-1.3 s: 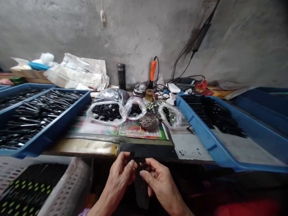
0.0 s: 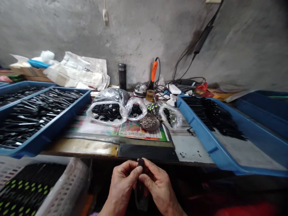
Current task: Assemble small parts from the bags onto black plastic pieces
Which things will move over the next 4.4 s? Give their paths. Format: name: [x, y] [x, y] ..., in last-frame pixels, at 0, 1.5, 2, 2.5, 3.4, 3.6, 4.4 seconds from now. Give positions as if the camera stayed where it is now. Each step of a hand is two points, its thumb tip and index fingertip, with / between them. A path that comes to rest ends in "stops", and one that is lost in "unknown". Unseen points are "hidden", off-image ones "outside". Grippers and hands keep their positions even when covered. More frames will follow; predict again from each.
long black plastic piece: [141, 163] [122, 156] hidden hidden [135, 174] [138, 174] [139, 177]
black plastic disc: hidden hidden hidden [119, 121] [145, 167] [145, 168] [147, 171]
left hand: [145, 166]/[143, 171] [122, 158]/[123, 165] unknown
right hand: [139, 173]/[137, 162] [124, 125]/[124, 129] [118, 117]/[119, 117] [120, 124]/[118, 121] [144, 172]/[141, 167] [145, 173]/[142, 168] [147, 175]/[144, 172]

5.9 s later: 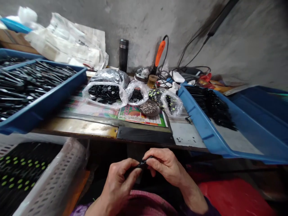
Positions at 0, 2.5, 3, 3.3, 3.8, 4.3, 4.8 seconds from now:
long black plastic piece: [139, 166] [136, 138] [135, 139] [137, 142] stops
small metal pin: hidden hidden [142, 140] [137, 146] hidden hidden hidden
left hand: [142, 167]/[142, 174] [138, 141]/[133, 149] [139, 143]/[133, 149] [142, 147]/[134, 152] [138, 149]/[135, 153] [142, 150]/[136, 156] [141, 148]/[135, 155]
right hand: [146, 159]/[143, 165] [155, 115]/[153, 116] [146, 140]/[146, 145] [142, 146]/[141, 152] [139, 146]/[139, 152] [134, 145]/[137, 151] [136, 142]/[136, 146]

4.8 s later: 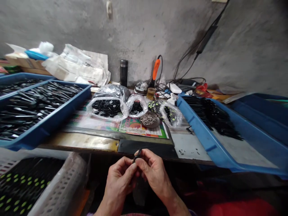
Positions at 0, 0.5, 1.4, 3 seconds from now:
long black plastic piece: [137, 156] [139, 164] [138, 160] [140, 163]
left hand: [141, 163]/[136, 170] [143, 167]/[139, 177] [142, 166]/[137, 174] [144, 168]/[138, 177]
right hand: [136, 156]/[136, 160] [141, 154]/[139, 165] [135, 163]/[136, 165] [137, 165]/[138, 166]

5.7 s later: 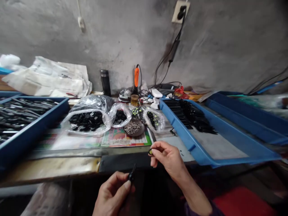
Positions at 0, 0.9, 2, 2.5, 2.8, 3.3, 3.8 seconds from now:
long black plastic piece: [132, 173] [129, 178] [129, 180] [128, 179] [127, 178] [124, 179] [124, 178]
round black and green cap: [151, 152] [131, 184] [130, 186] [129, 184] [128, 183] [126, 183] [125, 182]
left hand: [133, 180]/[130, 184] [130, 185]/[128, 187] [129, 188]/[127, 190] [128, 186]/[126, 189] [127, 185]/[125, 187] [126, 186]/[124, 189] [125, 186]/[124, 187]
right hand: [150, 149]/[150, 150] [130, 184]/[132, 188] [127, 186]/[133, 188] [127, 182]/[135, 178] [131, 182]/[129, 186] [129, 183]/[127, 184] [127, 185]/[127, 183]

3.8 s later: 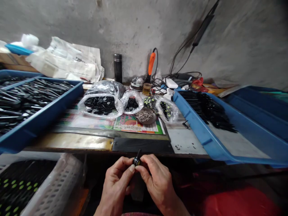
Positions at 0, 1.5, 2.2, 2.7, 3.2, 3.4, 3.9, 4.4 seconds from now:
left hand: [139, 165]/[136, 167] [138, 165]/[136, 167] [137, 165]/[136, 167] [137, 166]/[135, 167] [135, 166]/[133, 167] [135, 166]/[134, 168] [134, 166]/[133, 167] [133, 165]/[132, 168]
right hand: [140, 165]/[139, 164] [139, 159]/[143, 143] [141, 157]/[144, 142] [136, 162]/[139, 164] [134, 165]/[136, 165] [135, 164]/[136, 165] [133, 163]/[135, 164] [132, 161]/[134, 167]

